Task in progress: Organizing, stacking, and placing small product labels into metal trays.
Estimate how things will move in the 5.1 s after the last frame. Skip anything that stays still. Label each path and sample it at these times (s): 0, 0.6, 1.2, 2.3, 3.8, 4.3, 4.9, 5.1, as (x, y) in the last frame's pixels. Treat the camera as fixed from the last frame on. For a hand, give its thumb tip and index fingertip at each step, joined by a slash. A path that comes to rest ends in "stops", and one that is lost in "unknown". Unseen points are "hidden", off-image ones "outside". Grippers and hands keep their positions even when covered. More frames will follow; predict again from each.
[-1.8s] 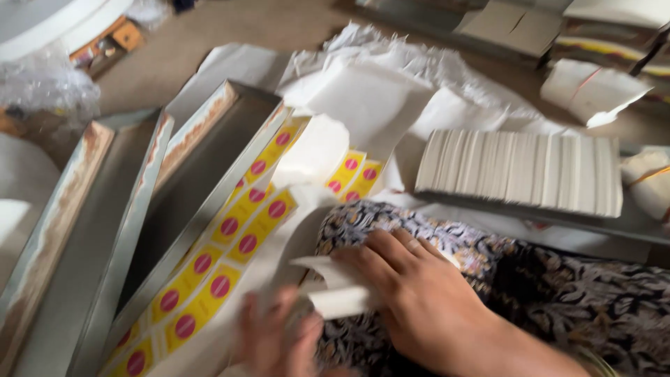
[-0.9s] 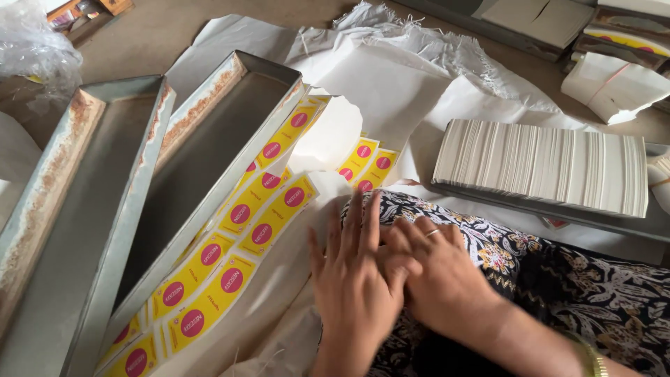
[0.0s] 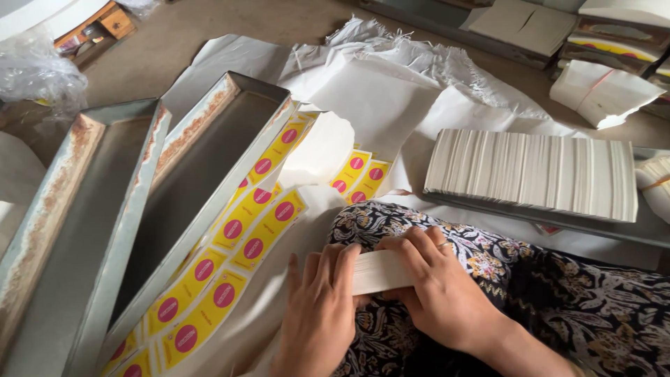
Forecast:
stack of yellow and pink labels: (379, 270) (358, 263) (361, 268) (363, 269) outside (645, 198) (640, 196) (639, 194)
left hand: (363, 293)/(352, 246) (270, 294)/(281, 235) (300, 300)/(310, 243) (360, 302)/(347, 231) (660, 202)/outside (645, 207)/(641, 186) (643, 237)/(648, 172) (652, 242)/(659, 172)
right hand: (399, 295)/(386, 243) (370, 287)/(364, 227) (372, 289)/(365, 238) (366, 294)/(389, 244) outside (626, 187)/(658, 198) (656, 159)/(654, 166) (652, 159)/(653, 166)

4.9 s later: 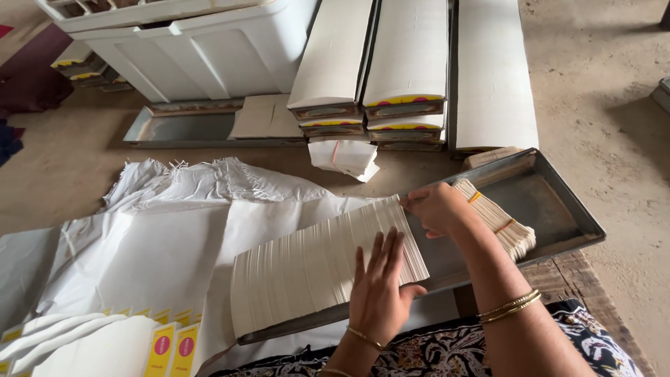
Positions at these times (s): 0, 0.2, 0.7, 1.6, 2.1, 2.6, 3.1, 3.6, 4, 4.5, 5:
thick stack of yellow and pink labels: (173, 351) (173, 351) (173, 351) (173, 351) (176, 353) (176, 347) (159, 351) (159, 340) (170, 339) (147, 350) (156, 344)
left hand: (417, 281)/(387, 228) (424, 285)/(394, 225) (432, 279)/(411, 227) (194, 309)/(200, 308) (182, 315)/(190, 312) (177, 319)/(184, 313) (156, 326)/(170, 312) outside outside stops
right hand: (399, 202)/(409, 200) (397, 203)/(407, 201) (409, 212)/(398, 206) (350, 229)/(339, 216) (192, 334)/(198, 304) (186, 337)/(199, 317) (172, 367)/(167, 322) (168, 345)/(174, 318) (193, 358)/(191, 315) (165, 358)/(169, 327) (171, 354)/(173, 323)

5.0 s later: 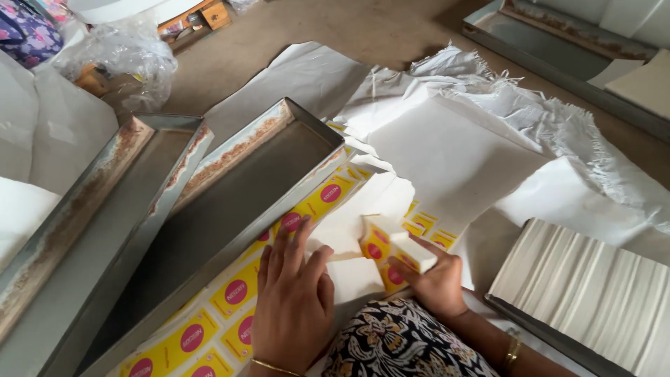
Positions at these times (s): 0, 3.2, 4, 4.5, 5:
thick stack of yellow and pink labels: (396, 251) outside outside outside outside
right hand: (389, 266)/(404, 239) outside outside outside outside

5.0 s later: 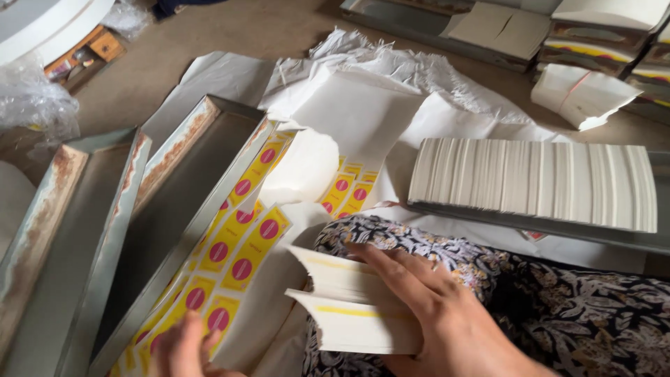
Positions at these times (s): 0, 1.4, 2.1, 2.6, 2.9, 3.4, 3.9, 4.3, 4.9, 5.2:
thick stack of yellow and pink labels: (361, 304) (370, 283) (373, 298) (347, 280) (345, 279) (352, 277) (352, 285) (313, 306) (302, 341) (307, 340)
single yellow and pink label: hidden hidden hidden hidden (190, 200) (175, 251) (148, 309) (165, 316) (164, 297) (172, 287)
left hand: (272, 342)/(206, 296) (399, 282)/(347, 227) (350, 324)/(348, 250) (225, 311)/(258, 248) (259, 311)/(285, 251) (364, 286)/(331, 240) (236, 322)/(188, 286) (237, 347)/(180, 313) (229, 321)/(176, 298) (224, 320)/(180, 285)
right hand: (388, 351)/(363, 249) (460, 228)/(406, 196) (391, 327)/(387, 252) (358, 310)/(359, 236) (366, 312)/(360, 235) (370, 299)/(369, 246) (357, 313)/(359, 246) (325, 338)/(315, 262) (329, 325)/(294, 293) (335, 336)/(305, 292)

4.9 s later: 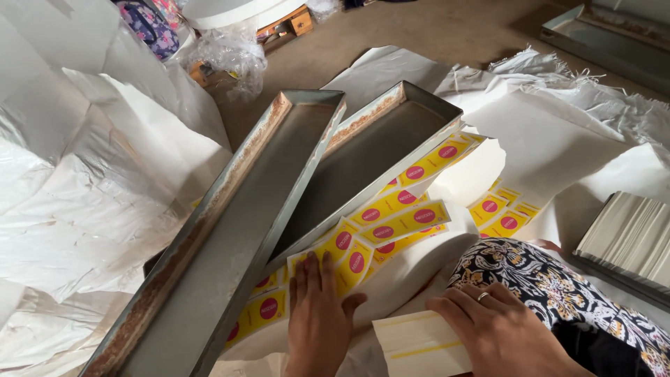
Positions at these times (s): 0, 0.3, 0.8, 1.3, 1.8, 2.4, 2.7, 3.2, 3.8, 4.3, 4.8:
thick stack of yellow and pink labels: (429, 343) (434, 346) (454, 345) (472, 330) (489, 322) (541, 331) (547, 331) (517, 334) (507, 330) (504, 332) outside
single yellow and pink label: (325, 249) (337, 244) (333, 259) (333, 259) (333, 259) (333, 259) (333, 259) (333, 259) (333, 259) (333, 259) hidden
left hand: (360, 293)/(323, 254) (359, 291)/(333, 244) (349, 284)/(332, 258) (406, 304)/(379, 263) (391, 301)/(426, 262) (583, 329)/(541, 267) (575, 319)/(545, 268) (520, 300)/(510, 251) (489, 357)/(490, 273) (428, 296)/(465, 246) unknown
right hand: (460, 341)/(434, 295) (463, 355)/(446, 298) (482, 359)/(466, 299) (478, 367)/(490, 290) (491, 354)/(509, 287) (543, 365)/(555, 301) (543, 364)/(566, 306) (512, 366)/(533, 293) (513, 365)/(540, 298) (499, 366)/(530, 295) (552, 313)/(543, 289)

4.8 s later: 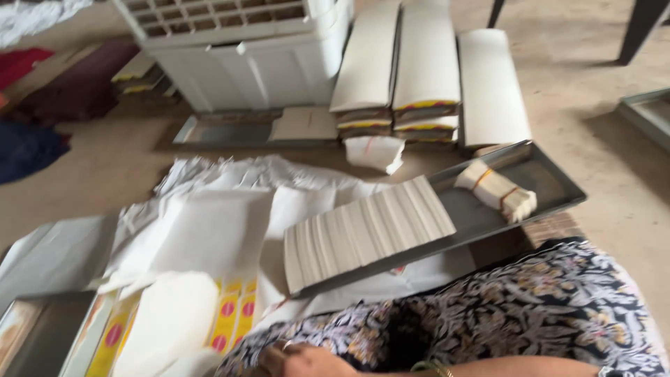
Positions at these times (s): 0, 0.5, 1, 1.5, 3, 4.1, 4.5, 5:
thick stack of yellow and pink labels: (402, 268) (519, 139) (533, 137) (471, 207) (448, 206) (446, 204) (445, 209) (453, 210)
rubber-banded bundle of cream paper strips: (496, 190) (512, 182) (546, 188) (522, 170) stops
right hand: (278, 376)/(263, 361) (510, 151)/(530, 150) (528, 145)/(546, 151) (458, 216)/(491, 209) (443, 174)/(457, 180) (442, 189)/(438, 188) (444, 187)/(445, 185) (445, 191)/(445, 183)

